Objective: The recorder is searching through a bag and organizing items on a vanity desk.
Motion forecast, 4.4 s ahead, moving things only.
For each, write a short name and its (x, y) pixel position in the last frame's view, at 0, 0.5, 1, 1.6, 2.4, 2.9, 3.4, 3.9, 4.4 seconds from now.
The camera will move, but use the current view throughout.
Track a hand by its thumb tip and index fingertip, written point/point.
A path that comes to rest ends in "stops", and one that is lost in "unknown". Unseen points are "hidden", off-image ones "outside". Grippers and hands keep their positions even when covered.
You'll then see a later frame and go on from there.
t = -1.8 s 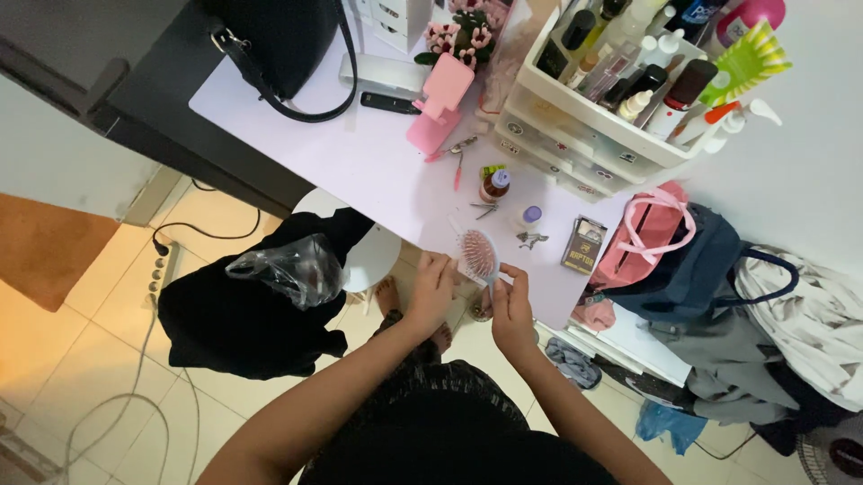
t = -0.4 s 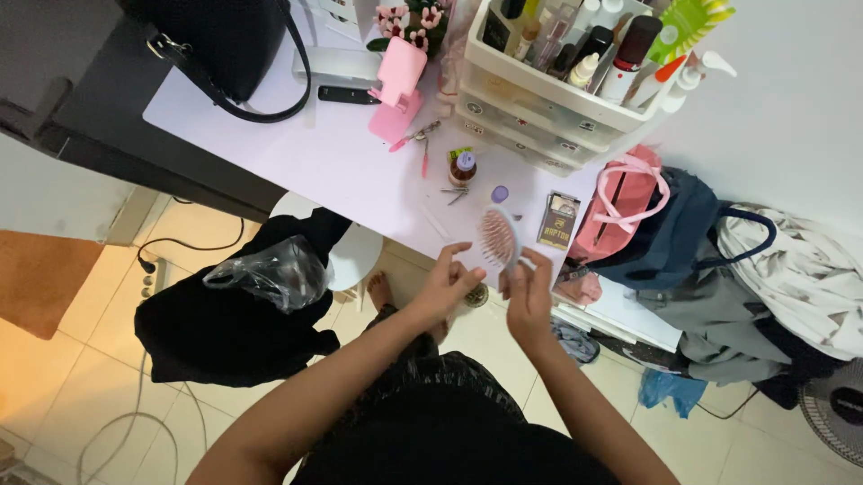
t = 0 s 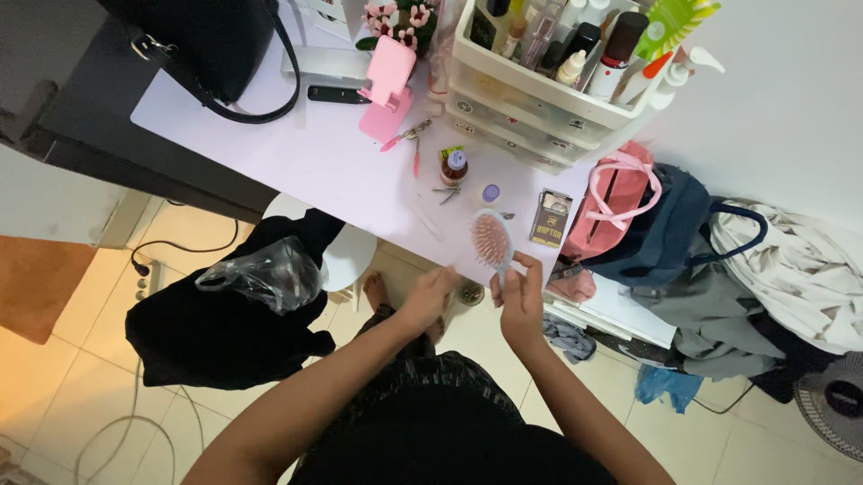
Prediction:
small oval hairbrush: (492, 242) (524, 235) (485, 241) (418, 248) outside outside outside outside outside
black handbag: (205, 43) (205, 43) (205, 43) (205, 43) (205, 43) outside outside outside outside
left hand: (453, 270)/(456, 289) (407, 314)/(406, 307) (432, 290)/(427, 278) (413, 232)/(412, 216) outside outside/(190, 1) (160, 21)/(158, 14) (243, 11)/outside (296, 117)/(287, 102)
right hand: (508, 272)/(508, 259) (537, 269)/(541, 252) (502, 268)/(504, 252) (447, 265)/(443, 256) (401, 198)/(395, 200) (384, 166)/(380, 170) (365, 157)/(362, 161) (337, 118)/(335, 97) (310, 87)/(292, 41)

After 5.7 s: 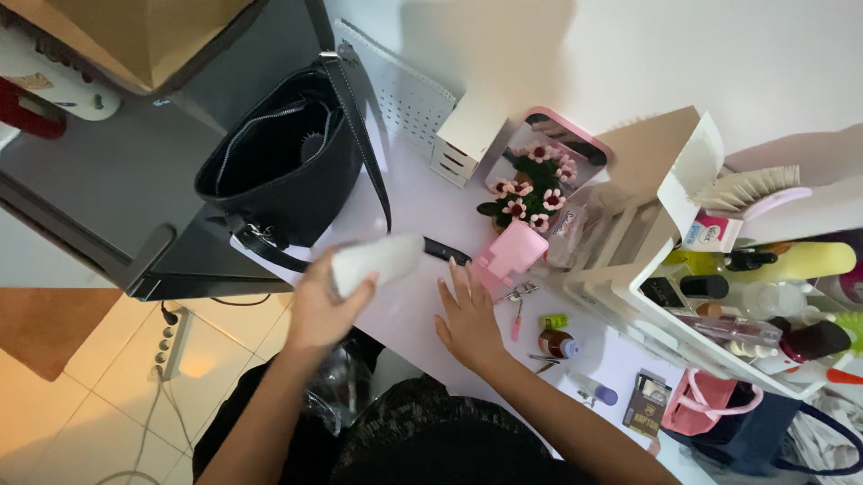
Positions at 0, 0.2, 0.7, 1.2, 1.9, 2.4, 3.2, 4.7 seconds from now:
white oblong case: (378, 261) (308, 223) (359, 259) (287, 134) hidden hidden hidden hidden
slim black device: (445, 252) (445, 252) (445, 252) (445, 252) (424, 247) (435, 268) (484, 359) (479, 353)
left hand: (377, 282)/(358, 253) (306, 246)/(278, 209) (351, 287)/(337, 234) (280, 151)/(262, 107) (281, 169)/(274, 150) (398, 257)/(397, 257) (414, 262)/(385, 240) (495, 390)/(498, 375)
right hand: (436, 321)/(441, 280) (440, 328)/(440, 297) (427, 304)/(428, 302) (427, 309)/(429, 302) (444, 264)/(446, 249) (444, 294)/(459, 272) (471, 381)/(491, 372) (508, 401)/(515, 398)

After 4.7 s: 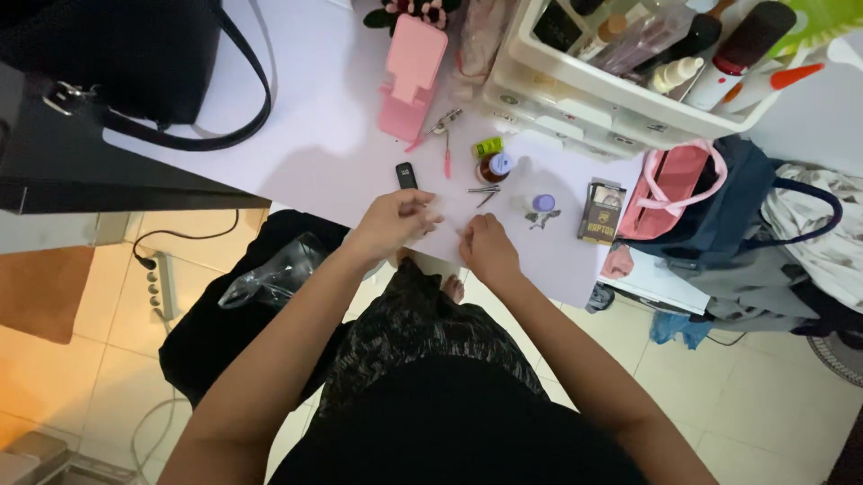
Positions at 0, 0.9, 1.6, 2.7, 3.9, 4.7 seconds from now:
translucent nail file: (454, 229) (471, 210) (424, 198) (454, 212) (495, 184) (513, 202)
left hand: (433, 215)/(437, 203) (439, 235)/(435, 226) (420, 206)/(411, 198) (449, 216)/(443, 209) (476, 199)/(474, 186) (492, 209)/(495, 192)
right hand: (465, 239)/(472, 234) (482, 205)/(515, 168) (469, 221)/(486, 211) (510, 181)/(528, 160) (526, 184)/(532, 186) (539, 209)/(524, 193)

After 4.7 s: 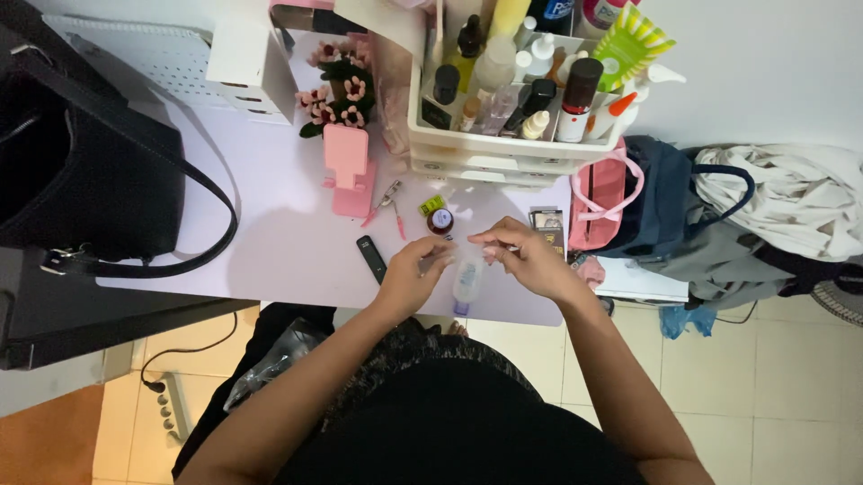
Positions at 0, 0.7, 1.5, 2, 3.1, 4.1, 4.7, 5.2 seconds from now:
translucent nail file: (465, 251) (484, 254) (492, 241) (642, 152) (628, 74) hidden hidden hidden
silver nail clipper: hidden hidden hidden hidden hidden (439, 237) (437, 258) (470, 249)
left hand: (448, 261)/(449, 244) (469, 265)/(469, 250) (485, 249)/(484, 239) (599, 98)/(614, 46) (584, 93)/(597, 79) (412, 264)/(410, 254) (429, 241)/(432, 252) (453, 235)/(456, 245)
right hand: (488, 253)/(472, 241) (502, 248)/(499, 241) (502, 237)/(504, 230) (692, 163)/(709, 167) (635, 83)/(637, 73) (443, 253)/(440, 246) (453, 261)/(450, 259) (485, 249)/(483, 244)

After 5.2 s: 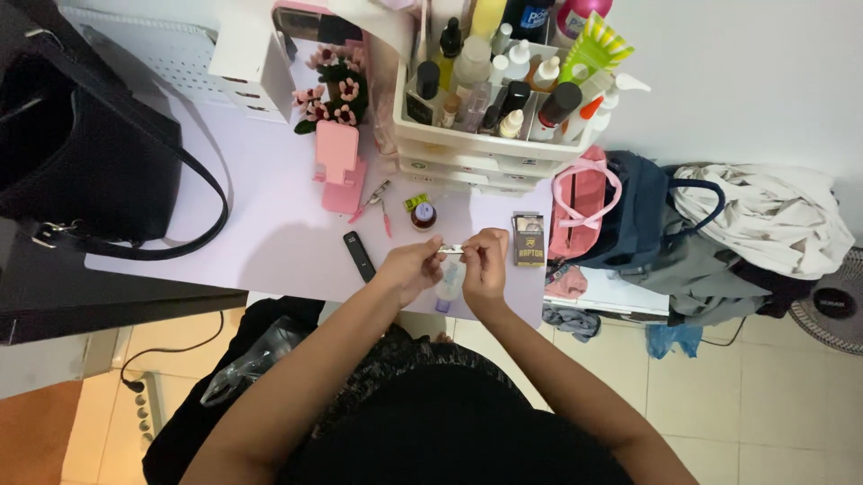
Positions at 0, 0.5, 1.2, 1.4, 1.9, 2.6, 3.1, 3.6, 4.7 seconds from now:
silver nail clipper: (450, 249) (447, 238) (466, 217) (466, 206) (462, 238) (452, 229) (553, 160) (557, 138) hidden
left hand: (436, 238)/(439, 248) (432, 229)/(436, 242) (453, 230)/(460, 230) (452, 222)/(461, 217) (452, 238)/(464, 234) (433, 228)/(430, 210) (440, 218)/(442, 210) (427, 224)/(431, 213) (375, 236)/(371, 224)
right hand: (464, 250)/(463, 245) (457, 249)/(464, 244) (461, 233)/(470, 221) (470, 239)/(473, 216) (479, 246)/(467, 229) (451, 229)/(452, 220) (544, 170)/(568, 161) (569, 145)/(580, 126) (415, 228)/(420, 205)

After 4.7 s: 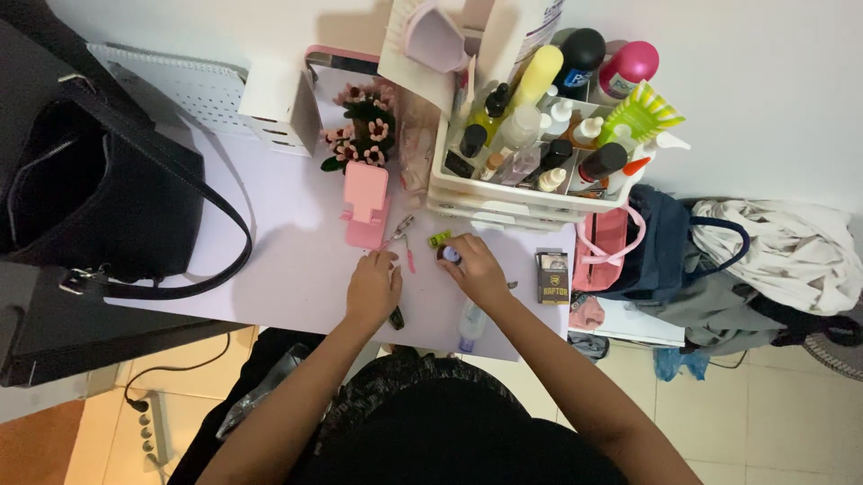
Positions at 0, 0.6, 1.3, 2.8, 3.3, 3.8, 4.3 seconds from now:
small clear bottle with lime green cap: (440, 238) (440, 238) (459, 241) (506, 295) (508, 284) (620, 180) (570, 139)
left hand: (397, 271)/(394, 259) (420, 219)/(421, 209) (425, 230)/(417, 222) (484, 284)/(478, 267) (491, 276)/(453, 222) (419, 262)/(408, 244) (405, 261)/(394, 247)
right hand: (440, 265)/(446, 242) (467, 283)/(482, 248) (469, 262)/(468, 247) (494, 297)/(501, 274) (517, 295)/(510, 281) (581, 192)/(596, 159) (548, 165)/(580, 109)

